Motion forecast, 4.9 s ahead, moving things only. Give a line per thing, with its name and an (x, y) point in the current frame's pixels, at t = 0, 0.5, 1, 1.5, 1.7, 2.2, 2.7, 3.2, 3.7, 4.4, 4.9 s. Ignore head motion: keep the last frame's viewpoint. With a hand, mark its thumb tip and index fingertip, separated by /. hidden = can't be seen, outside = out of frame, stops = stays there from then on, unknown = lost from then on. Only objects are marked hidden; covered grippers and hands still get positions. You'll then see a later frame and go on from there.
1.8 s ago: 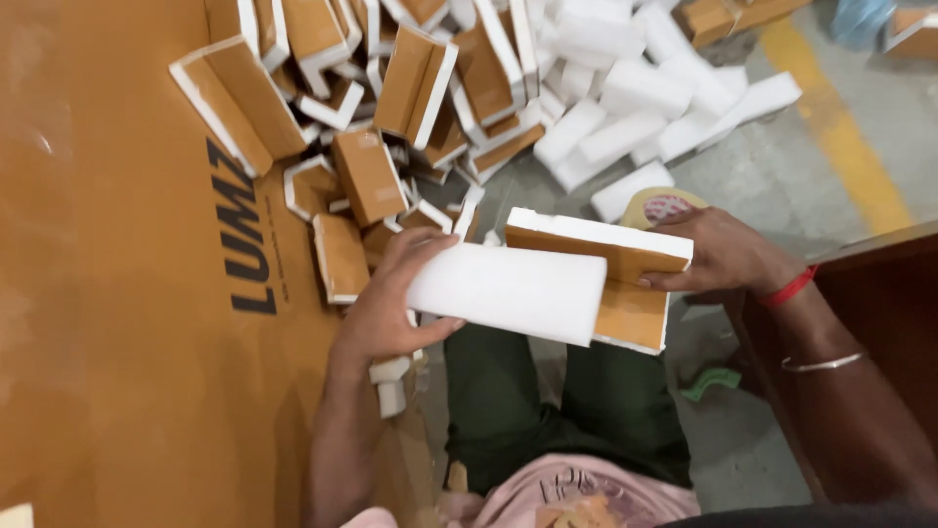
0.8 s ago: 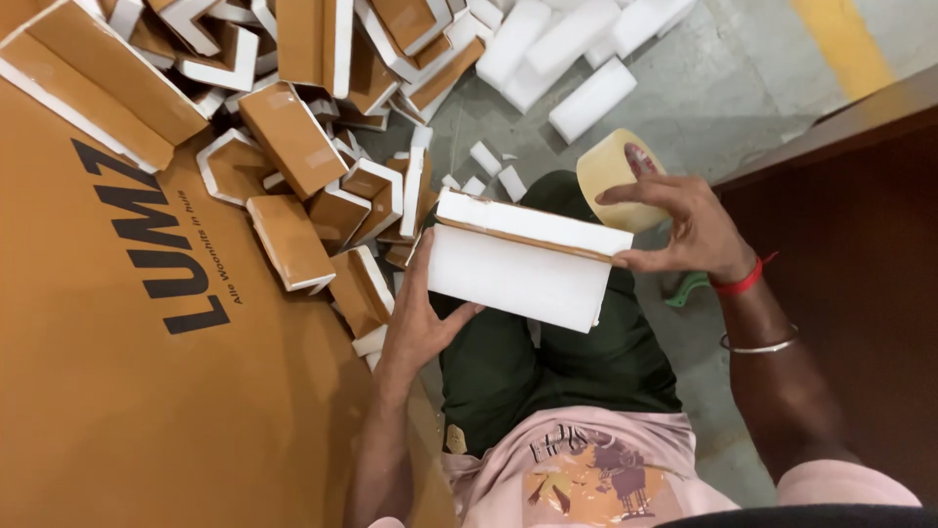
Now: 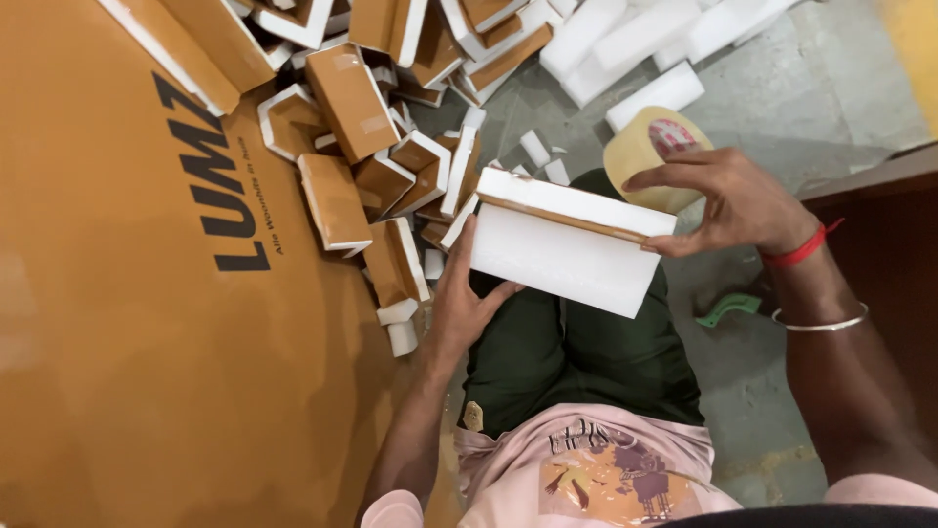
white foam block: (564, 261) (563, 258) (558, 269) (558, 269) (558, 269) (558, 269) (570, 260) (575, 262) (594, 266) (600, 257) (603, 259)
brown cardboard and foam corner protector: (575, 213) (570, 219) (505, 259) (505, 259) (505, 259) (505, 259) (541, 244) (542, 255) (553, 262) (572, 243) (681, 205)
roll of clear packing tape: (658, 158) (753, 161) (594, 258) (776, 311) (758, 302) (744, 300) (717, 297) (716, 304) (732, 318) (730, 313) (720, 317)
left hand: (524, 285)/(471, 216) (514, 288)/(452, 207) (590, 279)/(578, 254) (407, 203)/(403, 218) (424, 208)/(403, 215) (450, 212)/(413, 214) (490, 215)/(463, 211) (495, 210)/(468, 206) (519, 201)/(493, 211) (527, 202)/(540, 205) (525, 203)/(537, 193)
right hand: (648, 251)/(636, 188) (714, 226)/(745, 169) (588, 331)/(610, 205) (779, 335)/(750, 305) (757, 318)/(733, 270) (743, 313)/(734, 256) (691, 301)/(714, 233) (686, 302)/(695, 212) (707, 287)/(727, 230) (699, 282)/(732, 227) (690, 282)/(714, 229)

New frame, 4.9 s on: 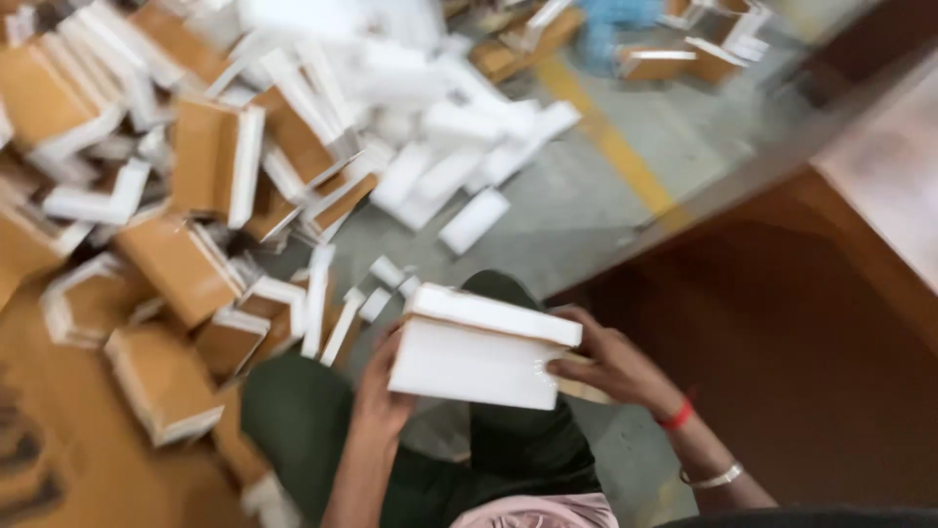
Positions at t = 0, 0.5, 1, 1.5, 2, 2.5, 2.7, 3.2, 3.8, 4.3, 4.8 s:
white foam block: (475, 365) (488, 372) (489, 363) (461, 360) (451, 339) (484, 324) (471, 320) (425, 322) hidden hidden hidden
brown cardboard and foam corner protector: (494, 318) (549, 313) (519, 315) (497, 326) (503, 317) (518, 327) (516, 333) (469, 343) (292, 435) (235, 434) (219, 458)
roll of clear packing tape: (583, 383) (593, 379) (590, 380) (577, 373) (576, 367) (569, 322) (572, 337) (518, 339) (436, 396) (429, 420) (422, 426)
left hand: (396, 333)/(405, 320) (394, 336)/(404, 333) (429, 357)/(408, 331) (526, 407)/(530, 357) (507, 367)/(519, 336) (492, 359)/(466, 296) (484, 355)/(454, 292) (464, 340)/(407, 294) (294, 349)/(278, 329) (182, 383)/(207, 351) (166, 418)/(204, 382)
right hand: (550, 361)/(552, 312) (559, 366)/(559, 319) (555, 371)/(558, 320) (540, 360)/(548, 313) (547, 355)/(555, 301) (575, 290)/(548, 275) (567, 300)/(546, 303) (539, 302)/(528, 295) (438, 370)/(429, 360) (420, 410)/(413, 424) (392, 420)/(386, 428)

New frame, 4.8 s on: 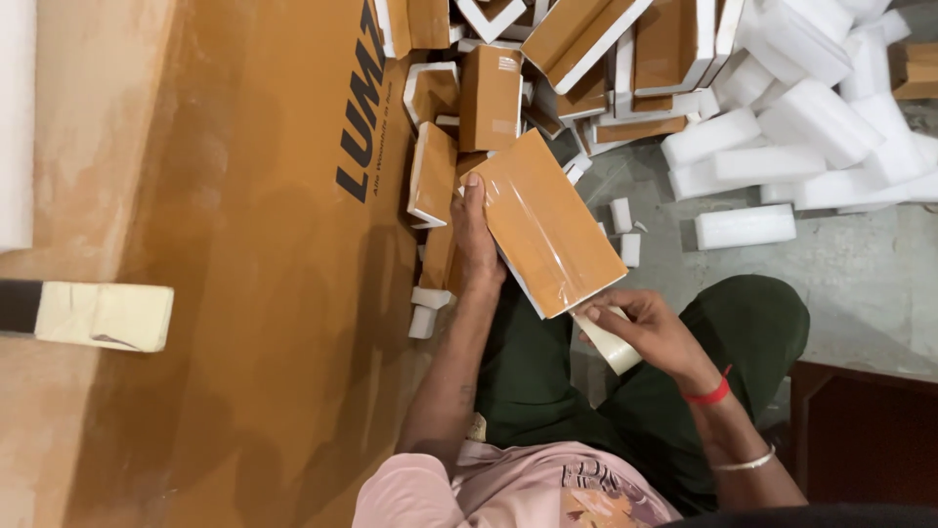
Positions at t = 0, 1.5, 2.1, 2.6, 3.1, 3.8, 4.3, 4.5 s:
white foam block: hidden hidden hidden hidden hidden (521, 205) (513, 181) (562, 174)
brown cardboard and foam corner protector: (545, 223) (525, 168) (513, 159) (492, 161) (505, 142) (506, 161) (529, 172) (584, 164)
roll of clear packing tape: (610, 337) (603, 316) (618, 320) (608, 357) (626, 354) (627, 359) (667, 355) (690, 344)
left hand: (469, 178)/(492, 177) (588, 269)/(592, 263) (578, 250)/(580, 248) (557, 227)/(584, 179) (530, 219)/(562, 173) (539, 225)/(553, 161) (523, 195)/(510, 120) (572, 187)/(570, 105)
right hand: (593, 312)/(579, 315) (588, 280)/(584, 271) (567, 339)/(559, 320) (593, 345)/(583, 336) (614, 342)/(600, 335) (617, 342)/(606, 336) (645, 346)/(631, 338) (657, 338)/(647, 339)

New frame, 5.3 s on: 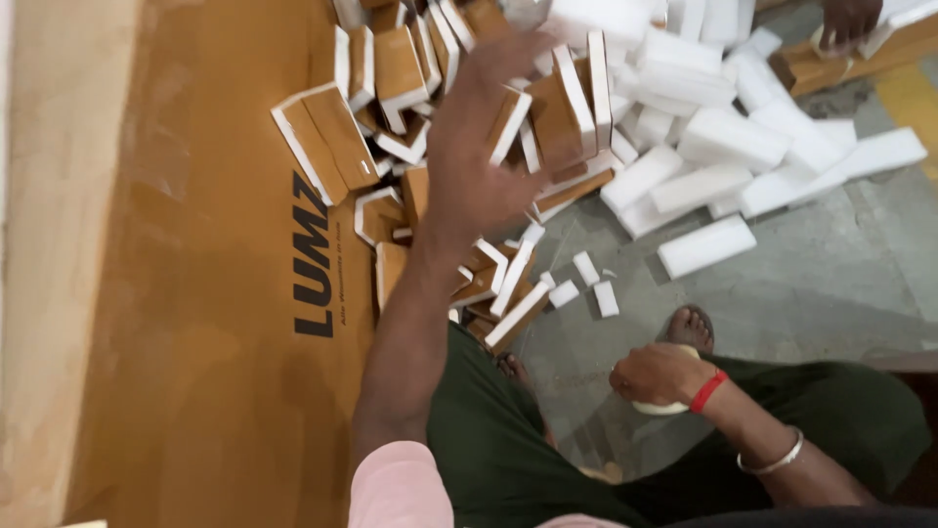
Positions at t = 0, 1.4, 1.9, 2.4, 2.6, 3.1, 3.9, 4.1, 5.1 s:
roll of clear packing tape: (664, 380) hidden hidden hidden (653, 373) (657, 369) (667, 311) (673, 305) (838, 206)
brown cardboard and foam corner protector: hidden (402, 248) (402, 248) (402, 248) (445, 254) (472, 257) (506, 235) (559, 279) (922, 176)
left hand: (593, 168)/(536, 64) (570, 322)/(612, 357) (600, 376)/(614, 412) (627, 333)/(638, 322) (532, 188)/(527, 164) (499, 280)/(493, 257) (465, 239)/(478, 233) (482, 270)/(501, 271) (629, 242)/(628, 224)
right hand: (622, 389)/(633, 390) (651, 365)/(662, 368) (627, 358)/(639, 362) (619, 379)/(630, 385) (617, 383)/(626, 389) (617, 384)/(628, 387) (650, 269)/(647, 282) (668, 253)/(656, 276) (920, 208)/(894, 186)

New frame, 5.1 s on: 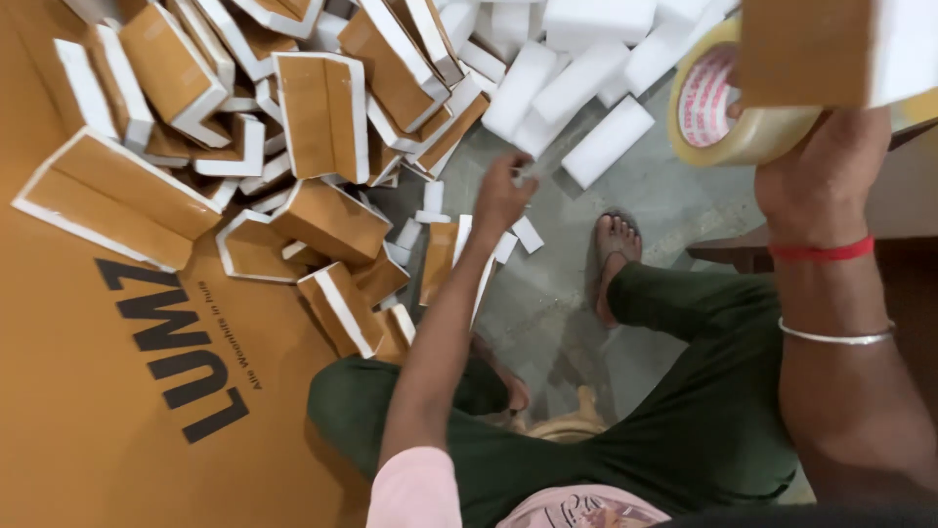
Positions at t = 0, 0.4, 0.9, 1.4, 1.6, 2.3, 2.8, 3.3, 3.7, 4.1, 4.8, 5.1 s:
roll of clear packing tape: (740, 97) (777, 74) (785, 71) (694, 109) (662, 122) (437, 302) (449, 327) (435, 334) (449, 308) (498, 274) (506, 273) (564, 271)
brown cardboard and foam corner protector: (835, 51) outside outside (698, 10) (540, 190) (351, 383) (362, 397) (347, 404) (360, 402) (402, 383) (428, 383) (448, 389)
white foam block: (607, 141) (607, 141) (614, 154) (479, 214) (417, 373) outside outside outside outside (358, 525) (406, 492) (421, 487)
left hand: (534, 179)/(526, 156) (592, 191)/(578, 147) (582, 203)/(563, 164) (425, 248)/(413, 166) (375, 344)/(364, 258) (314, 472)/(274, 417) (306, 473)/(285, 409) (300, 452)/(240, 424) (336, 448)/(296, 395) (381, 428)/(343, 378) (430, 419)/(377, 382) (438, 421)/(390, 371)
right hand: (843, 79)/(807, 48) (906, 82)/(847, 66) (899, 61)/(856, 45) (730, 88)/(763, 56) (612, 210)/(627, 173) (460, 380)/(434, 330) (479, 397)/(443, 332) (448, 403)/(427, 342) (467, 391)/(448, 321) (495, 371)/(471, 303) (510, 364)/(491, 304) (567, 352)/(554, 287)

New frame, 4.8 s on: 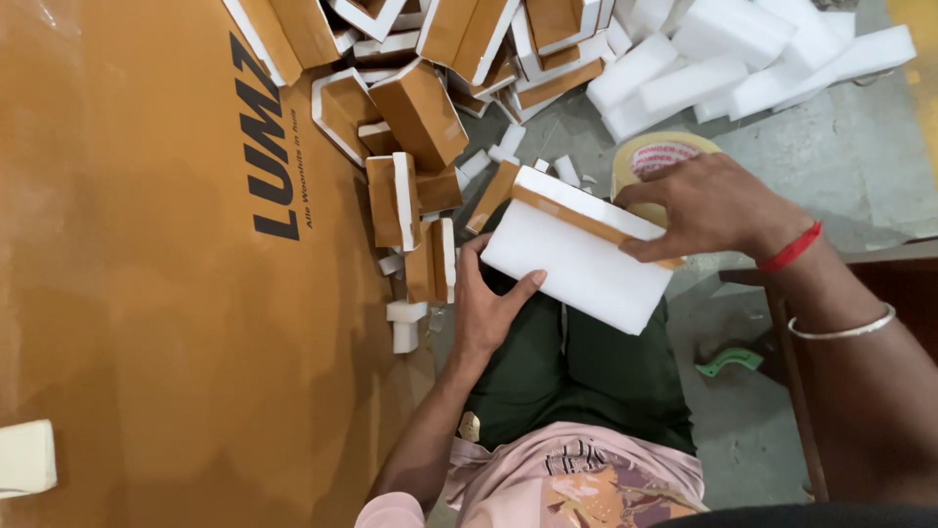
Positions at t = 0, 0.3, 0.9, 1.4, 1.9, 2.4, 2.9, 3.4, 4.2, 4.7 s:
roll of clear packing tape: (664, 173) (713, 186) (718, 285) (726, 285) (686, 306) (800, 348) (788, 326) (765, 324) (732, 322) (743, 332)
brown cardboard and foam corner protector: (594, 214) (611, 222) (623, 225) (627, 223) (574, 251) (574, 251) (574, 251) (574, 251) (607, 253) (638, 258)
white foam block: (576, 267) (589, 269) (603, 269) (603, 269) (533, 310) (533, 310) (533, 310) (533, 310) (571, 308) (596, 316)
left hand: (543, 273)/(496, 236) (551, 276)/(507, 234) (550, 253)/(525, 219) (545, 256)/(509, 217) (693, 382)/(678, 286) (478, 195)/(468, 208) (485, 202)/(445, 203) (496, 204)/(452, 202) (534, 222)/(496, 208) (542, 212)/(506, 211)
right hand: (631, 252)/(627, 203) (685, 256)/(689, 205) (681, 299)/(701, 268) (691, 301)/(717, 268) (655, 376)/(729, 274) (811, 361)/(787, 315) (800, 324)/(791, 267) (765, 319)/(763, 270) (701, 312)/(719, 257) (717, 320)/(729, 272)

